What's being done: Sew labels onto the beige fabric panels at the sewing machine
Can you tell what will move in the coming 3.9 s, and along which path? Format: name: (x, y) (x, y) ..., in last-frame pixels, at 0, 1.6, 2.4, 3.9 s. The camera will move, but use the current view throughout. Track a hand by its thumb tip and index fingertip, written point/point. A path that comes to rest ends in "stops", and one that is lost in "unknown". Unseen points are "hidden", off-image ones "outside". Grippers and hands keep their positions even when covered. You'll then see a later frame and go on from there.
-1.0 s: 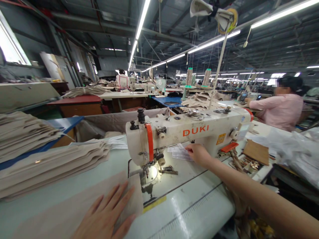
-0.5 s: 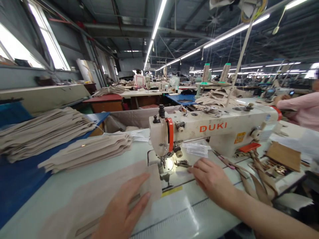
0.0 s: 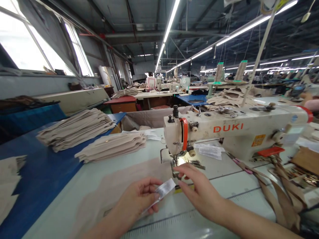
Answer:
beige fabric panel with zipper: (125, 196) hidden (132, 185) (129, 186)
white label: (160, 193) (166, 176) (167, 175) (158, 173)
right hand: (179, 181)/(171, 173) (173, 198)/(171, 197) (175, 196)/(171, 196) (173, 182)/(172, 180)

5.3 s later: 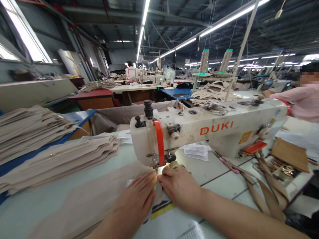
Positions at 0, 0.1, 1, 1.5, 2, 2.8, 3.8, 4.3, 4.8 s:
beige fabric panel with zipper: (106, 202) (106, 200) (103, 198) outside outside (53, 160) stops
white label: (141, 179) (141, 179) (142, 174) (118, 215) hidden hidden hidden hidden hidden
left hand: (153, 191)/(160, 178) (153, 191)/(160, 178) (152, 182)/(156, 172) outside/(100, 202) outside (36, 190)/(33, 175) unknown
right hand: (162, 184)/(162, 185) (162, 183)/(162, 185) (162, 185)/(164, 187) (159, 197)/(158, 204) (157, 204)/(156, 213) (158, 210)/(154, 218) (159, 213)/(156, 216) (157, 207)/(152, 216) (145, 224)/(130, 211)

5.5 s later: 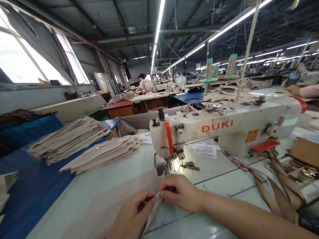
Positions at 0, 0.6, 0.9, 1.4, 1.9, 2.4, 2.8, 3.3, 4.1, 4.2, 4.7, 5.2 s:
beige fabric panel with zipper: (116, 208) (115, 207) (119, 206) (118, 204) (125, 194) (126, 190) (126, 190) (126, 203) (119, 200) (119, 200) (119, 200) (122, 194)
white label: hidden hidden hidden hidden hidden (201, 148) (203, 146) (181, 189) (162, 180) (157, 174) (161, 183) (160, 182)
left hand: (156, 199)/(160, 202) (155, 198)/(159, 210) (157, 212)/(162, 189) (158, 205)/(161, 185) (161, 193)/(161, 177) (165, 196)/(162, 175) (164, 195)/(161, 175) (168, 206)/(177, 188) (156, 180)/(161, 184) (154, 177)/(161, 178) (159, 181)/(165, 186) (158, 183)/(167, 186)
right hand: (159, 196)/(162, 200) (164, 197)/(162, 201) (174, 202)/(169, 206) (166, 204)/(166, 206) (174, 203)/(174, 205) (210, 152)/(209, 154) (213, 147)/(212, 151) (186, 188)/(188, 195) (170, 181)/(167, 185) (172, 179)/(169, 182) (170, 202)/(167, 203) (171, 204)/(168, 206)

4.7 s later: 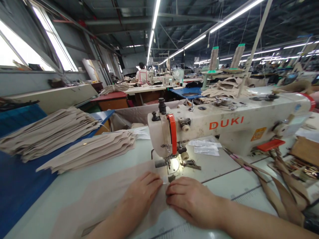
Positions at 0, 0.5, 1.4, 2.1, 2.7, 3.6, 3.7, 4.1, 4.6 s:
beige fabric panel with zipper: (111, 202) (113, 198) (113, 197) (112, 203) (121, 190) (126, 182) (124, 182) (99, 219) (39, 219)
white label: (159, 184) (158, 183) (151, 182) (153, 179) (156, 169) (156, 165) (155, 164) (141, 189) hidden
left hand: (157, 183)/(164, 187) (156, 184)/(165, 187) (152, 187)/(166, 185) (161, 193)/(167, 179) (165, 180)/(170, 170) (165, 173)/(168, 165) (164, 174)/(167, 165) (128, 210)/(124, 181) outside/(11, 188)
right hand: (170, 207)/(166, 207) (171, 208)/(167, 209) (172, 201)/(168, 203) (171, 185)/(173, 185) (173, 174)/(174, 176) (173, 174)/(176, 176) (174, 175)/(176, 177) (174, 180)/(173, 184) (174, 184)/(171, 190)

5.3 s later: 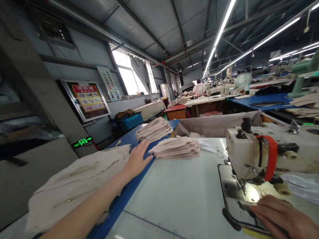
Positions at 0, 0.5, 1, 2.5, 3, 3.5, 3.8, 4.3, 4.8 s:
beige fabric panel with zipper: (80, 174) (71, 181) (74, 178) (184, 211) (181, 204) (190, 203) (189, 197) (195, 189) (195, 189)
left hand: (150, 154)/(149, 143) (98, 164)/(100, 169) (91, 153)/(93, 158) (224, 228)/(227, 216) (223, 216)/(222, 219) (229, 224)/(233, 207) (234, 236)/(236, 207) (229, 211)/(230, 193) (230, 211)/(230, 193)

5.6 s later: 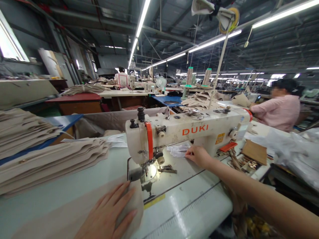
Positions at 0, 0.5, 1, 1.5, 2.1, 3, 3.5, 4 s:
beige fabric panel with zipper: (85, 218) (82, 221) outside outside outside outside (73, 227) (90, 207)
white label: hidden (184, 153) (138, 195) (134, 202) (135, 205) (132, 200) (128, 195) (132, 180)
left hand: (132, 211)/(135, 190) (128, 209)/(131, 186) (129, 205)/(138, 195) (126, 203)/(135, 208) (127, 207)/(139, 207) (124, 212)/(140, 204) (134, 207)/(145, 194) (141, 189)/(148, 180)

